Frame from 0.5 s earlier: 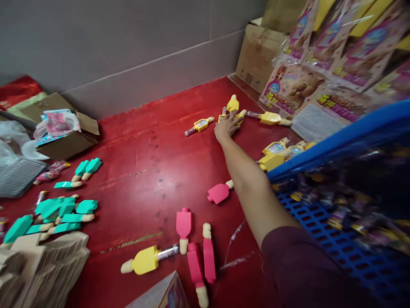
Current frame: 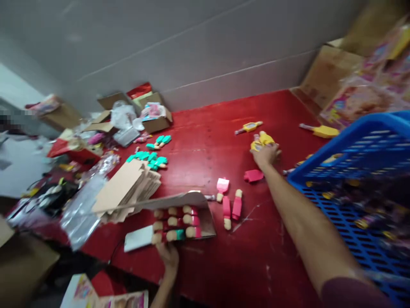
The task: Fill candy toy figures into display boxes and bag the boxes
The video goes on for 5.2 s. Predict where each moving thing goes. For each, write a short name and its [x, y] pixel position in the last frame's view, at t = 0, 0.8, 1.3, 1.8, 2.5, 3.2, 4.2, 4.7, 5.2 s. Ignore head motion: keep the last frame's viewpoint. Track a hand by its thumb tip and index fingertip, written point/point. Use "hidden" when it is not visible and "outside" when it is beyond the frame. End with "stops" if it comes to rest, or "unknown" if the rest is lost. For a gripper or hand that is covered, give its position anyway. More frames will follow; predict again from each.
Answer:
printed cardboard display box: [193, 224] [188, 224] [184, 223] stops
yellow candy toy figure: [259, 144] [252, 269] [223, 276] outside [197, 230] [195, 224] [196, 220] stops
yellow candy toy figure: [266, 139] [244, 263] [234, 299] outside outside outside outside [194, 297] [187, 260]
yellow candy toy figure: hidden [265, 278] outside stops
right hand: [249, 150]/[261, 145] [246, 276]/[250, 252] outside outside [205, 238]/[197, 227] [197, 225]/[191, 214] outside/[256, 306] [211, 269]/[211, 253] [203, 248]/[196, 236]

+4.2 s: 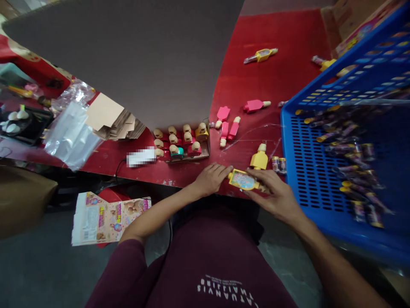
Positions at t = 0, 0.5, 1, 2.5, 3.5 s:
yellow candy toy figure: [243, 181] [214, 149] [199, 146] [201, 138] [201, 138]
yellow candy toy figure: [259, 160] [259, 160] [259, 160] [231, 151] [202, 149]
left hand: [222, 178]/[231, 167] [193, 160]/[198, 143] [190, 153]/[192, 138] [185, 154]/[174, 137] [178, 154]/[170, 140]
right hand: [245, 189]/[245, 170] [217, 153]/[217, 145] [206, 148]/[200, 142] [229, 157]/[233, 148] [203, 154]/[201, 151]

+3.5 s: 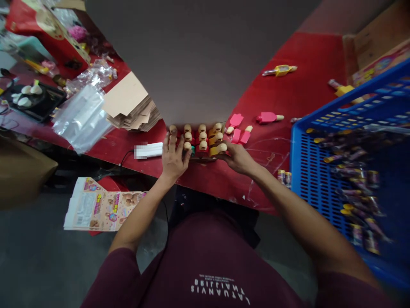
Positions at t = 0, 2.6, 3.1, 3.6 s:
printed cardboard display box: [197, 143] hidden [198, 131] [199, 140]

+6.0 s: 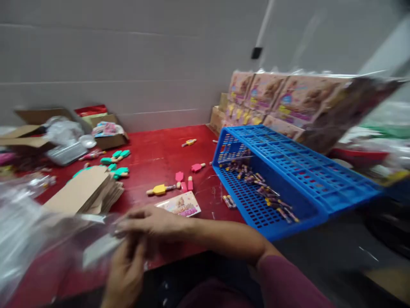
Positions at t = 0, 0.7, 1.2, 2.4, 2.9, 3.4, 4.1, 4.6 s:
clear plastic bag: [74, 248] [187, 242] [193, 232] [155, 270] [145, 246] [146, 151] [163, 208] [162, 201]
right hand: [123, 219]/[119, 228] [208, 219]/[209, 218] [215, 239]/[217, 239] [161, 242]/[153, 199] [172, 214]/[165, 203] [160, 179]/[166, 183] [194, 199]/[192, 201] [199, 213]/[197, 216]

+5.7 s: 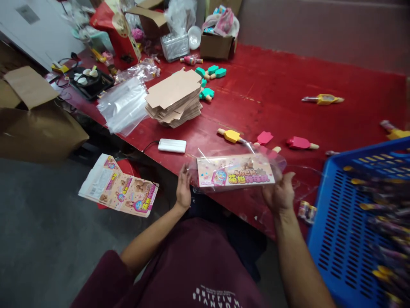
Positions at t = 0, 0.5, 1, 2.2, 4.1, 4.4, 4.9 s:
printed cardboard display box: [235, 173] [233, 175] [223, 169] [229, 188] stops
clear plastic bag: [236, 169] [236, 176] [223, 180] [234, 186] [248, 183] [248, 183] [245, 191]
left hand: [182, 180]/[187, 170] [192, 180]/[197, 171] [186, 169]/[199, 164] [185, 146]/[187, 145] [181, 149]/[180, 135] [190, 150]/[191, 142] [182, 150]/[188, 143]
right hand: [291, 172]/[266, 163] [256, 177]/[253, 168] [259, 186]/[244, 178] [265, 195]/[287, 168] [399, 111]/[363, 120] [344, 221]/[324, 172] [322, 205]/[290, 188]

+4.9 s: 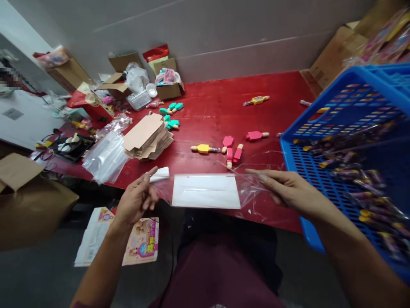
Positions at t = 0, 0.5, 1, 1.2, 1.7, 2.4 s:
clear plastic bag: [208, 189] [211, 193] [210, 194] [207, 195] [205, 198] [208, 199]
left hand: [151, 176]/[158, 169] [149, 186]/[158, 179] [151, 183]/[160, 178] [150, 184]/[159, 177] [146, 191]/[158, 194] [171, 212]/[167, 208]
right hand: [254, 177]/[242, 174] [284, 245]/[266, 232] [248, 190]/[248, 166] [254, 180]/[251, 179] [260, 206]/[253, 198] [248, 211]/[255, 208]

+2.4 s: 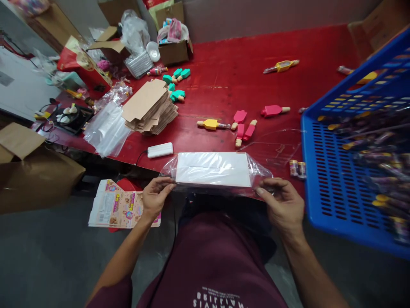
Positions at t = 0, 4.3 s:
left hand: [173, 185]/[170, 181] [130, 193]/[129, 195]

